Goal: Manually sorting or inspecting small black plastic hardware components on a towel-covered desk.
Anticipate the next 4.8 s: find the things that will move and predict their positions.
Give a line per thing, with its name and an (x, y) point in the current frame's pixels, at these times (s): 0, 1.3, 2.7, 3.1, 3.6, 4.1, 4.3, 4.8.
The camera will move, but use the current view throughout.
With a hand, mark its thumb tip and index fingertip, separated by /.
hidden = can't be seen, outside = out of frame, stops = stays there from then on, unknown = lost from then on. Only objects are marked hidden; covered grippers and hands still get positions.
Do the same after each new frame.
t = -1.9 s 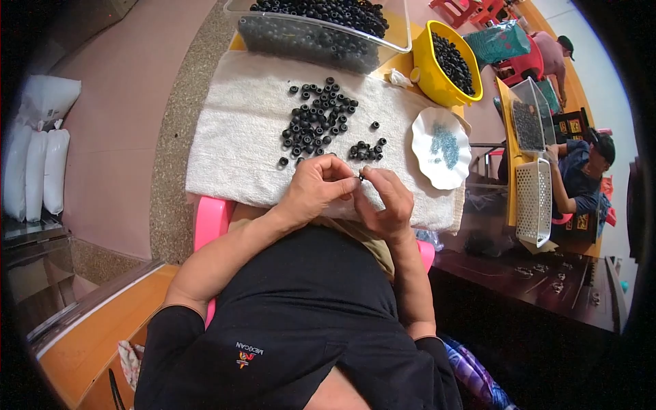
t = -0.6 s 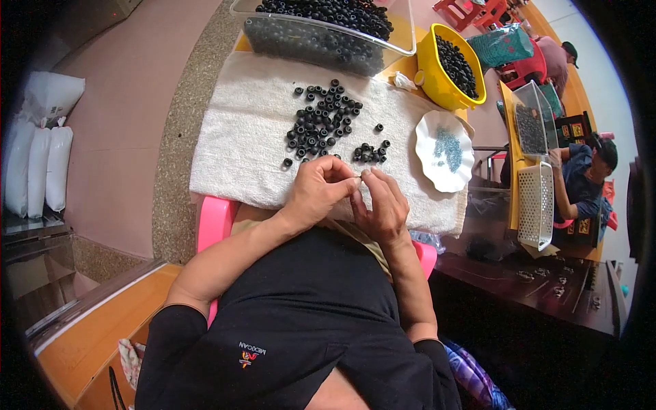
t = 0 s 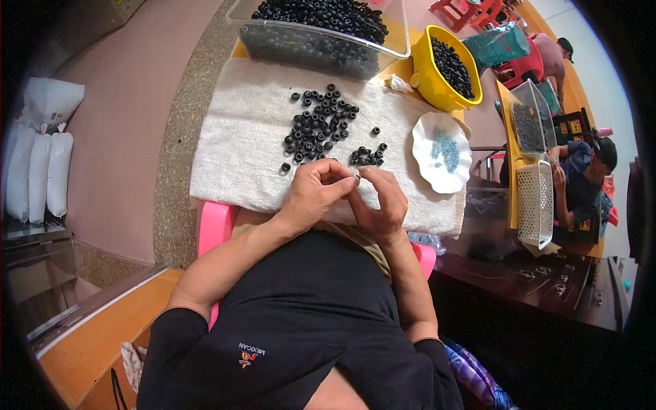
small black plastic cap: (359, 176) (371, 184) hidden hidden hidden hidden hidden hidden
small black plastic cap: (382, 147) (382, 147) (382, 147) (382, 147) (386, 152) (376, 176) (363, 186) (362, 197)
left hand: (353, 180)/(353, 180) (351, 175)/(352, 176) (354, 187)/(354, 186) (356, 189)/(356, 190) (358, 186)/(356, 188) (357, 187)/(358, 186) (358, 186)/(358, 184) (355, 196)/(356, 191)
right hand: (355, 185)/(366, 170) (366, 186)/(381, 172) (433, 137)/(435, 129) (396, 153)/(394, 143) (389, 156)/(390, 151) (376, 184)/(376, 170) (361, 196)/(365, 180) (355, 205)/(364, 193)

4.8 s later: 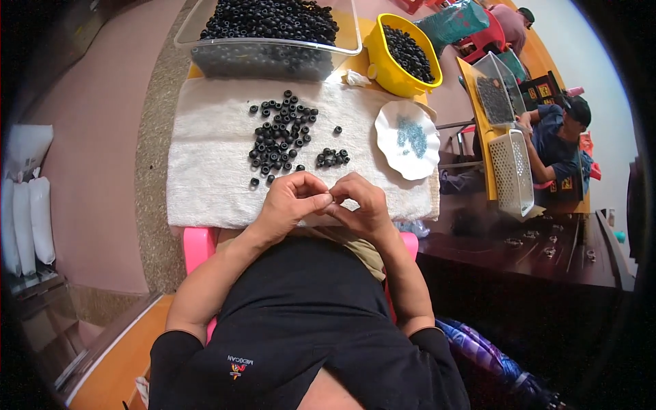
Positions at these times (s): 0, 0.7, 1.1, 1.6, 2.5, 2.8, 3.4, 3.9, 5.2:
small black plastic cap: (332, 199) (333, 195) (328, 190) (330, 190) (340, 210) (335, 205) (332, 197) hidden (330, 193)
tiny translucent blue insert: hidden hidden (398, 145) (359, 179) (343, 210) hidden hidden hidden hidden
left hand: (326, 199)/(326, 194) (326, 194)/(330, 191) (323, 187)/(330, 184) (324, 188)/(328, 185) (336, 210)/(337, 203) (335, 209)/(332, 203) (330, 196)/(328, 192) unknown
right hand: (327, 207)/(334, 194) (406, 157)/(401, 156) (403, 150)/(399, 143) (363, 180)/(364, 174) (345, 213)/(346, 208) (341, 210)/(342, 206) (350, 168)/(352, 161) (354, 164)/(355, 160) (334, 187)/(333, 185)

